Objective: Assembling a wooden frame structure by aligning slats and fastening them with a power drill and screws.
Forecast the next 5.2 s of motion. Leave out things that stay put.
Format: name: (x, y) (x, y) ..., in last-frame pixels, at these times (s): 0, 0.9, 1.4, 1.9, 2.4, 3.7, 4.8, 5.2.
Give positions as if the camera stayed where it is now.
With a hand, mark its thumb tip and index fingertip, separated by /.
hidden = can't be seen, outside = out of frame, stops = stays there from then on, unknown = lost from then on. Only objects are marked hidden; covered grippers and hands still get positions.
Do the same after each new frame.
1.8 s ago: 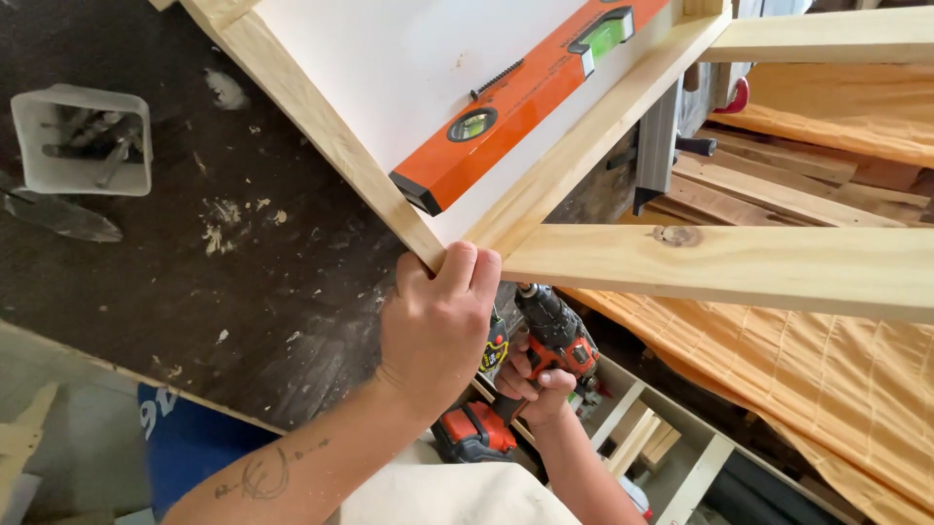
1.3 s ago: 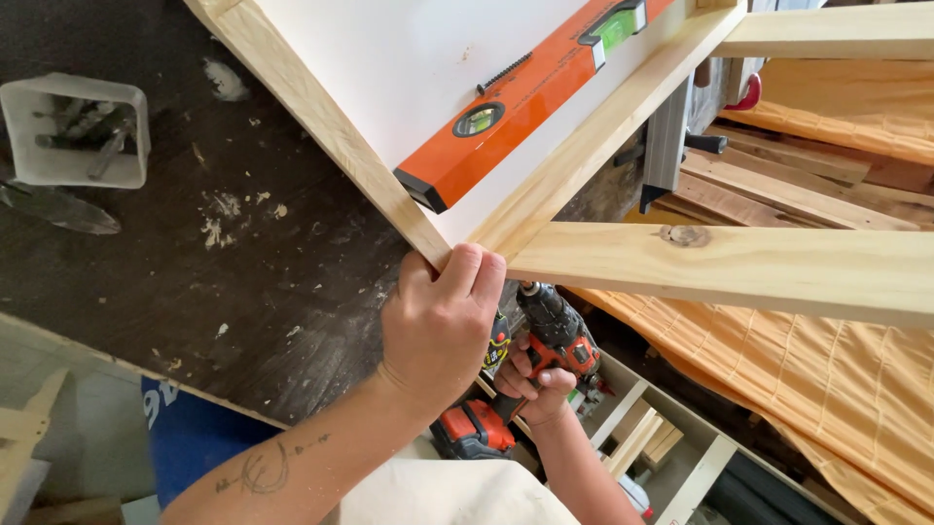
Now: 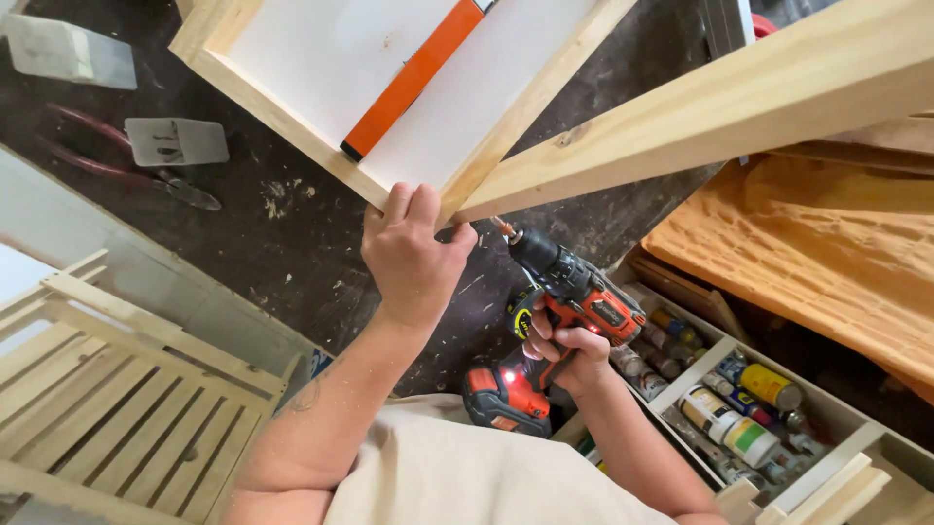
long pine slat with a knot: (686, 120) (674, 99) (672, 97) (606, 113) (530, 110) (531, 117) stops
left hand: (454, 215)/(436, 212) (459, 217)/(440, 208) (463, 229)/(441, 219) (506, 243)/(448, 194) (454, 240)/(451, 191) (459, 229)/(461, 196) stops
right hand: (562, 339)/(539, 302) (555, 340)/(537, 302) (558, 341)/(539, 303) (557, 339)/(538, 300) (549, 336)/(531, 296) (543, 335)/(525, 299) stops

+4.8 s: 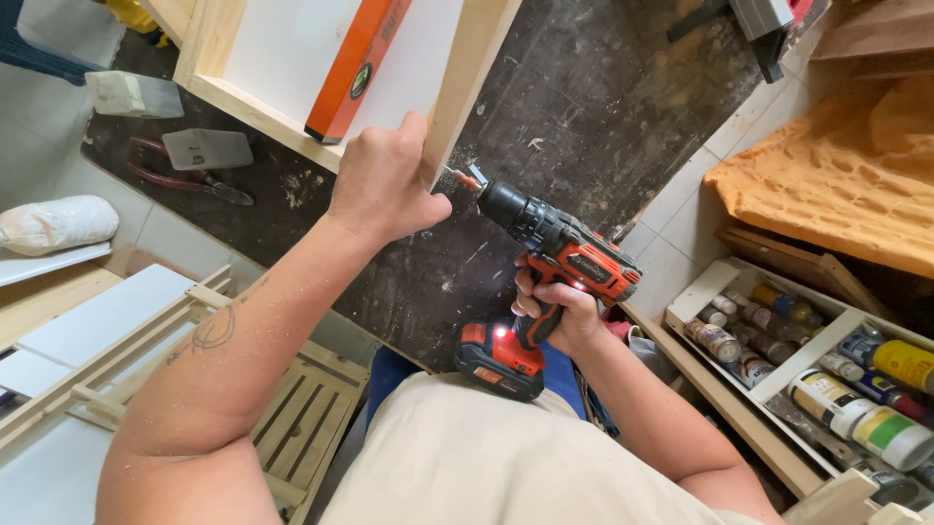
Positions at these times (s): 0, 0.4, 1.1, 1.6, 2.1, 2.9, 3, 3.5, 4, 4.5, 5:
orange and black cordless drill: (563, 260) (562, 260) (556, 257) (557, 253) (592, 254) (599, 243) (601, 242) (598, 243) (589, 247) (579, 247) (574, 252)
long pine slat with a knot: (473, 70) (469, 72) (461, 67) (461, 64) (519, 50) (561, 33) (565, 33) (549, 44) (536, 51) stops
left hand: (423, 190)/(415, 159) (419, 188)/(415, 161) (414, 185)/(411, 155) (414, 181)/(411, 150) (455, 211)/(438, 158) (471, 109)/(422, 178) (470, 109)/(423, 175) (472, 114)/(434, 155) (461, 111)/(432, 150) (460, 113)/(422, 162) (462, 113)/(424, 157)
right hand: (539, 295)/(520, 262) (537, 295)/(518, 262) (527, 293)/(510, 259) (528, 289)/(511, 253) (572, 291)/(550, 255) (581, 282)/(558, 258) (583, 282)/(559, 259) (579, 281)/(559, 264) (568, 282)/(550, 264) (556, 283)/(540, 266) (554, 286)/(537, 269)

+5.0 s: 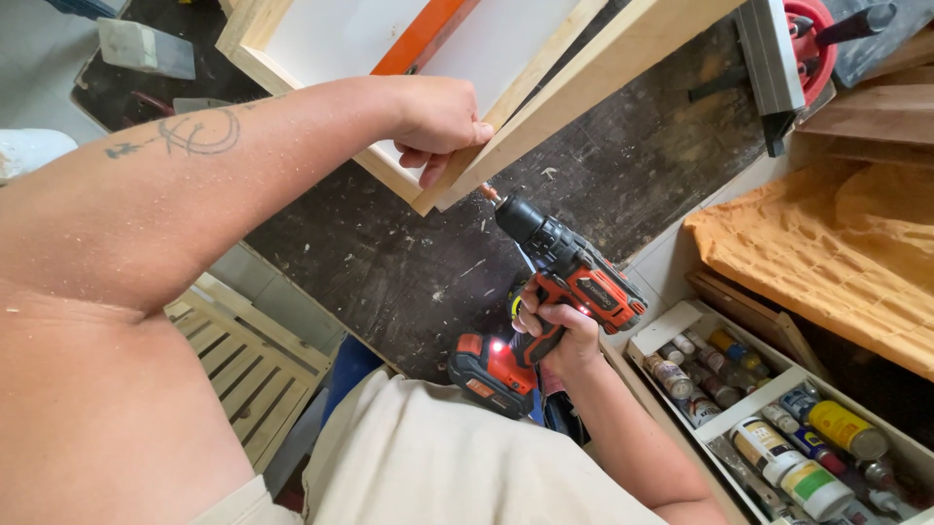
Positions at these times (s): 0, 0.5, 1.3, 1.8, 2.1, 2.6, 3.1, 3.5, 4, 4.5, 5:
orange and black cordless drill: (569, 283) (565, 280) (562, 278) (561, 277) (561, 276) (588, 292) (579, 286) (601, 300) (654, 369) (555, 383) (472, 383)
long pine slat with a knot: (576, 85) (572, 85) (562, 85) (557, 86) (548, 90) (552, 135) (554, 171) (567, 182) (565, 133) stops
left hand: (488, 133)/(444, 169) (484, 131)/(443, 160) (483, 126)/(430, 170) (479, 127)/(429, 177) (479, 126)/(427, 180) (476, 138)/(443, 183) (515, 166)/(476, 179) (526, 168)/(501, 177) (489, 283)/(443, 278) (431, 413)/(423, 391) (379, 429)/(373, 413)
right hand: (545, 313)/(531, 293) (540, 311)/(527, 292) (537, 307)/(525, 288) (535, 306)/(523, 287) (537, 304)/(525, 285) (564, 322)/(550, 297) (563, 326)/(546, 299) (585, 338)/(570, 311) (638, 417)/(625, 375) (529, 463)/(509, 408) (438, 474)/(418, 416)

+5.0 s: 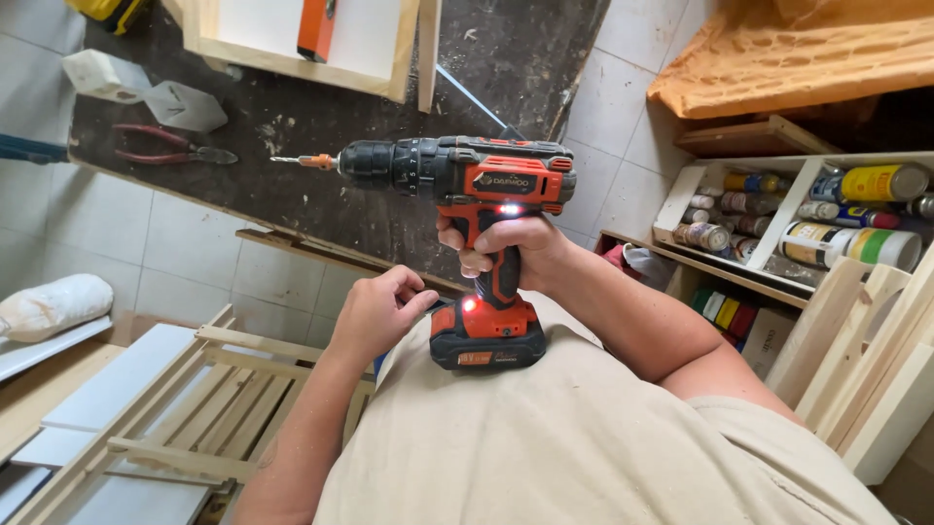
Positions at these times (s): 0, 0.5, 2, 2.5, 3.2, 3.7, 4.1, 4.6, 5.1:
orange and black cordless drill: (479, 187) (412, 243) (405, 213) (479, 193) (433, 240) (362, 231) stops
small clear plastic tub of bits: (185, 106) (185, 106) (185, 106) (291, 133) (284, 139) stops
black screw: hidden hidden hidden hidden hidden hidden (438, 225) (455, 53) (447, 53)
left hand: (432, 298)/(422, 291) (361, 305)/(345, 226) (214, 127)/(124, 57) (319, 164)/(272, 110) outside (19, 48)/(21, 64) (439, 248)/(427, 230) (454, 294)/(438, 273) (311, 281)/(299, 273)
right hand: (479, 253)/(443, 219) (398, 267)/(385, 258) (452, 253)/(438, 216) (492, 233)/(502, 225) (466, 269)/(480, 238) (475, 157)/(479, 152) (474, 227)/(442, 228) (461, 56)/(456, 53) (455, 55)/(452, 57)

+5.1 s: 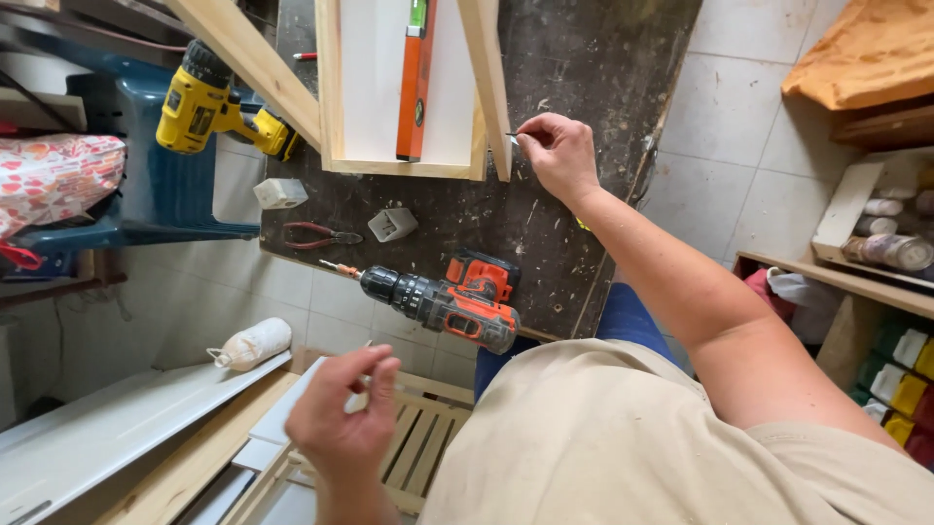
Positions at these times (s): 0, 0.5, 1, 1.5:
yellow cordless drill: (212, 109) (212, 109) (212, 109) (136, 144)
left hand: (392, 362)/(383, 355) (223, 190)/(210, 199) (242, 134)/(164, 106) (148, 140)/(89, 149)
right hand: (520, 136)/(517, 138) (515, 127)/(522, 148) (522, 116)/(529, 156) (611, 211)/(620, 220)

